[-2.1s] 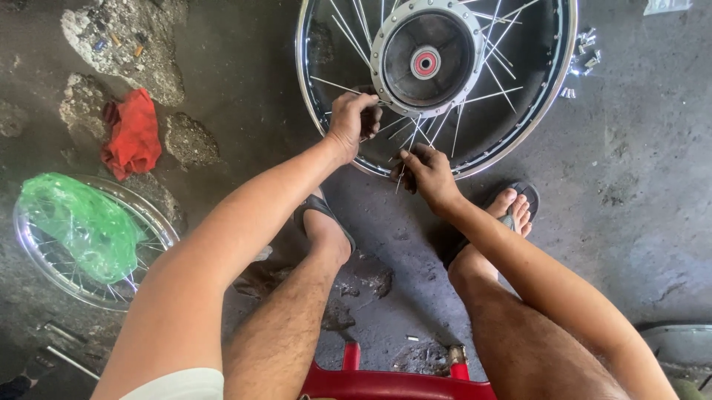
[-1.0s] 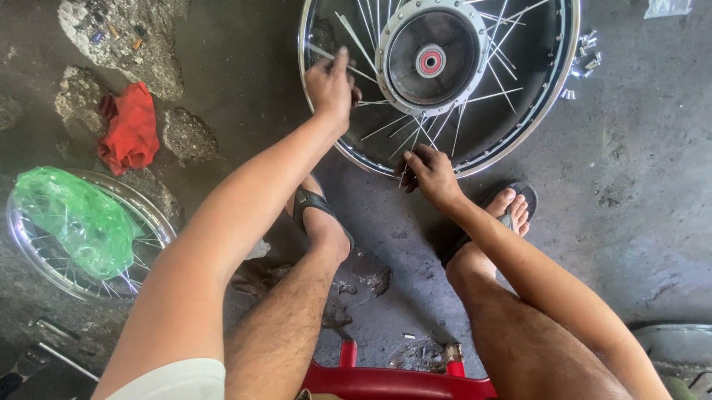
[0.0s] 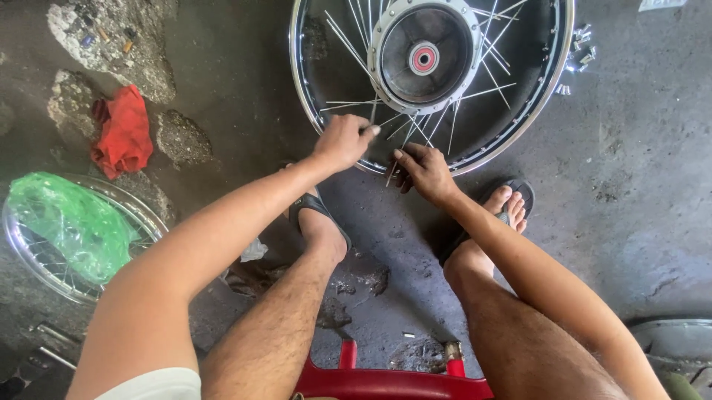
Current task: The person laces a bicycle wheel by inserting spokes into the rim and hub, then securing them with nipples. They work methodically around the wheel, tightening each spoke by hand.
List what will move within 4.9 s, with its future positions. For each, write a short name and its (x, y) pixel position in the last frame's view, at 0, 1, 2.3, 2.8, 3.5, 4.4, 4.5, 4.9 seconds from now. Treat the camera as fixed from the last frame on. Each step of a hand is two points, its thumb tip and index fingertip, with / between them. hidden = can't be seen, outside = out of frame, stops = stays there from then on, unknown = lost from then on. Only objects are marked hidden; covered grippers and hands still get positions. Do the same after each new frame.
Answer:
left hand: (377, 132)/(373, 136) (385, 150)/(386, 150) (381, 154)/(376, 140) (378, 156)/(374, 141) (379, 147)/(374, 136) (379, 148)/(375, 140) stops
right hand: (395, 151)/(394, 164) (571, 90)/(578, 85) (410, 215)/(409, 207) (393, 227)/(397, 230) (372, 171)/(376, 174) (373, 167)/(378, 172) (373, 166)/(378, 172) (372, 163)/(375, 167)

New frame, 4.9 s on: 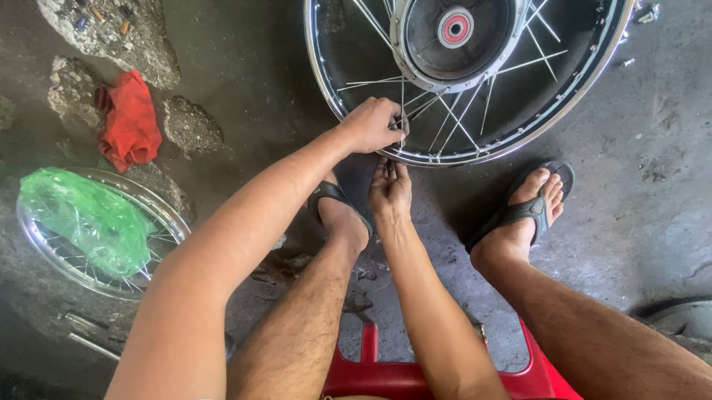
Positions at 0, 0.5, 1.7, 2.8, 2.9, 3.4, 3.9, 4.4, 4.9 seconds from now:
left hand: (407, 138)/(400, 129) (406, 148)/(401, 131) (401, 145)/(395, 128) (408, 145)/(400, 119) (403, 150)/(402, 120) (407, 141)/(398, 117) (394, 131)/(398, 127) (386, 126)/(391, 131) (383, 129)/(388, 126)
right hand: (397, 151)/(399, 155) (400, 154)/(403, 156) (400, 154)/(403, 156) (398, 159)/(401, 159) (397, 159)/(401, 158) (365, 178)/(360, 178) (594, 144)/(598, 142) (627, 62)/(656, 58) (623, 74)/(641, 51)

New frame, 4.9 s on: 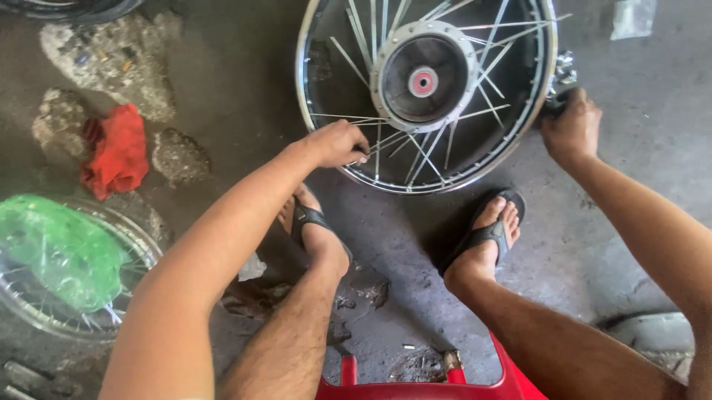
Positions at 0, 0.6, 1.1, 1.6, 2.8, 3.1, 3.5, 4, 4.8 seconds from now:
right hand: (554, 118)/(565, 101) (549, 110)/(561, 105) (547, 124)/(550, 114) (356, 221)/(361, 223) (342, 171)/(356, 175) (344, 175)/(358, 174) (345, 178)/(356, 177) stops

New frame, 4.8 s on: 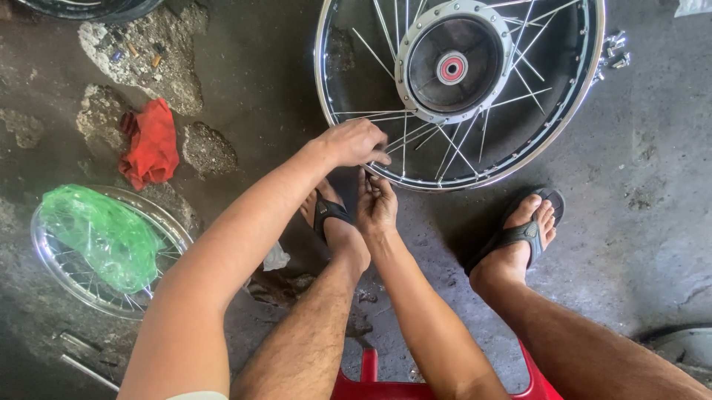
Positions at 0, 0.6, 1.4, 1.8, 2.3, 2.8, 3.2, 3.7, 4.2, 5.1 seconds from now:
left hand: (389, 162)/(379, 155) (390, 157)/(382, 152) (386, 159)/(376, 153) (409, 145)/(404, 139) (509, 134)/(503, 130) (506, 109)/(518, 109) (526, 119)/(523, 113) (534, 122)/(526, 122) (533, 121)/(528, 120) (547, 119)/(536, 132)
right hand: (370, 177)/(377, 174) (371, 177)/(377, 172) (352, 198)/(354, 200) (520, 152)/(521, 142) (524, 126)/(525, 122) (536, 57)/(527, 36) (550, 122)/(549, 120) (634, 62)/(638, 53) (594, 117)/(606, 118) (554, 133)/(558, 136)

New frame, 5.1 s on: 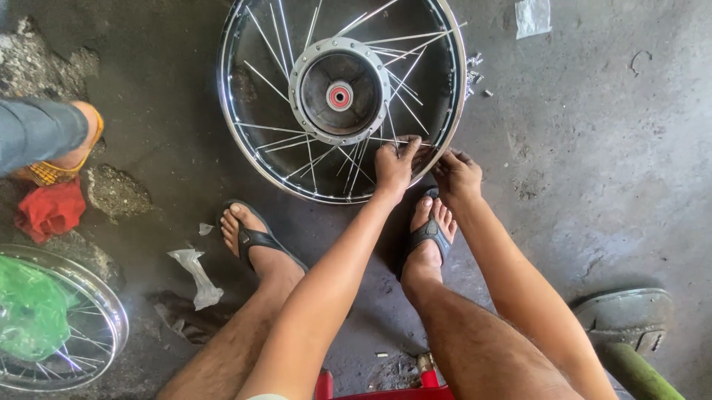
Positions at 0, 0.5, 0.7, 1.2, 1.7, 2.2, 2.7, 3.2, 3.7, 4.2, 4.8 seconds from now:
left hand: (424, 136)/(421, 147) (423, 139)/(422, 140) (435, 143)/(426, 137) (434, 139)/(419, 140) (435, 141)/(417, 138) (439, 144)/(420, 139) (430, 135)/(411, 136) (414, 156)/(413, 153) (418, 156)/(414, 156) (419, 159)/(414, 160) (417, 160)/(408, 163)
right hand: (439, 147)/(444, 148) (438, 148)/(442, 147) (437, 150)/(439, 147) (441, 151)/(442, 146) (472, 118)/(484, 117) (490, 107)/(499, 105) (428, 176)/(430, 175) (412, 177)/(414, 175) (413, 175)/(419, 171) stops

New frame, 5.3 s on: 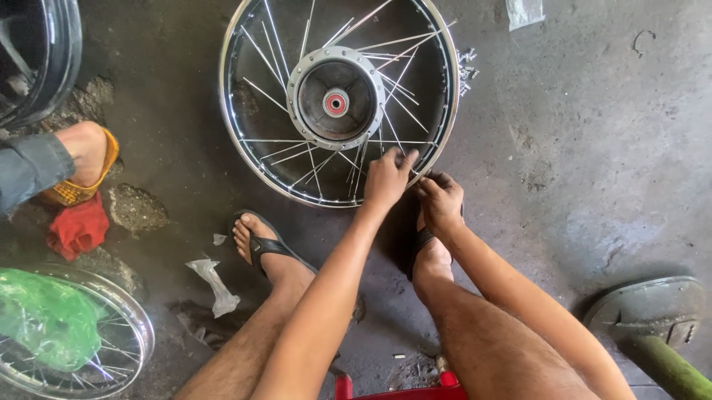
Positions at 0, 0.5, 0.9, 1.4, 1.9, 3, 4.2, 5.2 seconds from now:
chrome spoked wheel with hub: (337, 101) (337, 100) (337, 99) (336, 98) (336, 98) (337, 101) (330, 66) (332, 65)
left hand: (416, 155)/(407, 162) (416, 158)/(404, 162) (416, 159)/(411, 161) (414, 159)/(407, 161) (416, 158)/(407, 161) (355, 196)/(356, 192) (362, 115)/(365, 127) (402, 128)/(399, 127)
right hand: (417, 176)/(422, 171) (418, 177)/(422, 171) (418, 176)/(422, 170) (416, 174)/(421, 169) (416, 175)/(421, 170) (400, 172)/(412, 176) (405, 123)/(411, 114) (450, 117)/(460, 111)

